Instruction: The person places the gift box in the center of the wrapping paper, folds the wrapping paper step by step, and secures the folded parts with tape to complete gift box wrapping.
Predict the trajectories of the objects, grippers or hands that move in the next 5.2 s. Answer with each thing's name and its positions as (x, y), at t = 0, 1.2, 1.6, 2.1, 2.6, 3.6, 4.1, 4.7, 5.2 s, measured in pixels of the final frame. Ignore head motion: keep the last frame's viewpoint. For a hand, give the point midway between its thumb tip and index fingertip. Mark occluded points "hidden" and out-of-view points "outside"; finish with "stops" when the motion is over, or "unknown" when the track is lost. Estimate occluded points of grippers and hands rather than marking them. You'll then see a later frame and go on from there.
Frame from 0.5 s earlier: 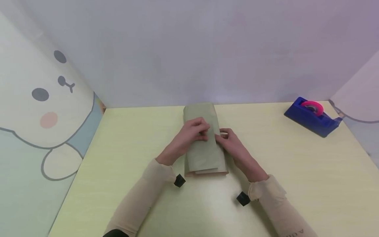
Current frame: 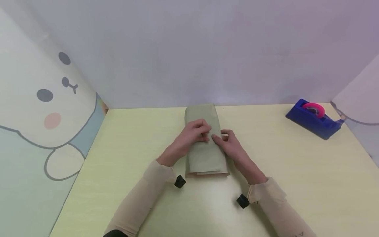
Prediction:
left hand: (208, 129) (190, 108) (193, 125) (195, 126) (193, 126) (188, 130) (189, 156) (202, 136) (205, 138)
right hand: (218, 134) (219, 131) (219, 131) (219, 119) (224, 117) (218, 131) stops

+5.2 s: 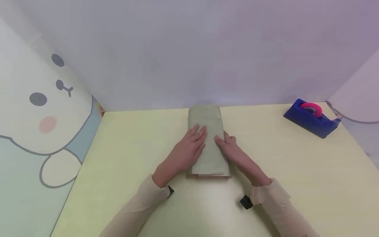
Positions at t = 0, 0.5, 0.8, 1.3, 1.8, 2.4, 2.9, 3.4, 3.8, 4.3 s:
blue tape dispenser with pink roll: (311, 118) (311, 118) (311, 118) (310, 119) (303, 121) (279, 124) (264, 124) stops
right hand: (221, 134) (315, 122) (339, 122) (337, 121) (325, 130) (292, 137) (275, 134) (277, 130) stops

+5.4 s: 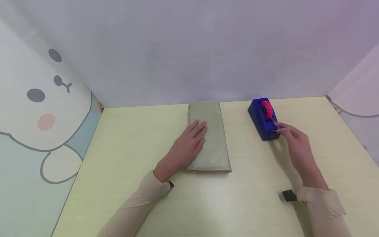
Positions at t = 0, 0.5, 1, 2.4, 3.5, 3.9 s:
strip of clear tape: hidden (277, 128) hidden (235, 125) (215, 116) (214, 117)

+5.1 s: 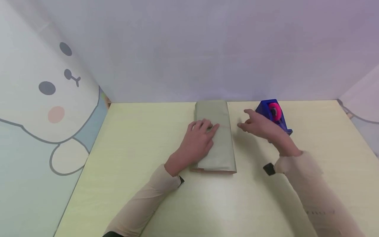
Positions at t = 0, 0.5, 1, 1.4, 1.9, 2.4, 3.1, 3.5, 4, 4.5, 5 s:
left hand: (216, 132) (211, 134) (211, 142) (210, 143) (209, 144) (208, 145) (211, 144) (210, 144) (210, 142) (211, 140) (213, 143)
right hand: (242, 119) (224, 138) (222, 143) (222, 144) (223, 144) (220, 143) (219, 143) (221, 143) (222, 140) (221, 138) (219, 141)

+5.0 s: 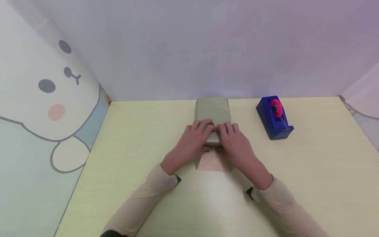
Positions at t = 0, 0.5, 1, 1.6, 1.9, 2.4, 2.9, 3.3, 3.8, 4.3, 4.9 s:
right hand: (220, 139) (220, 139) (232, 140) (234, 139) (234, 139) (234, 141) (234, 151) (233, 155) (233, 158) (234, 165) (232, 154)

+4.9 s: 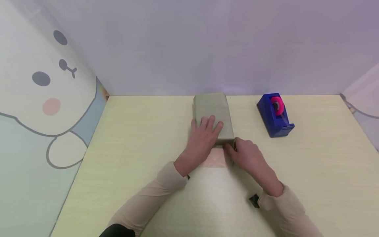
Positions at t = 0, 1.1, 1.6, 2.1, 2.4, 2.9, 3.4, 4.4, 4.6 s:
left hand: (218, 133) (218, 134) (217, 134) (203, 135) (199, 145) (195, 165) (195, 151) (196, 168) (195, 165)
right hand: (232, 152) (237, 167) (227, 139) (221, 140) (215, 135) (214, 137) (213, 137) (204, 131) (203, 132)

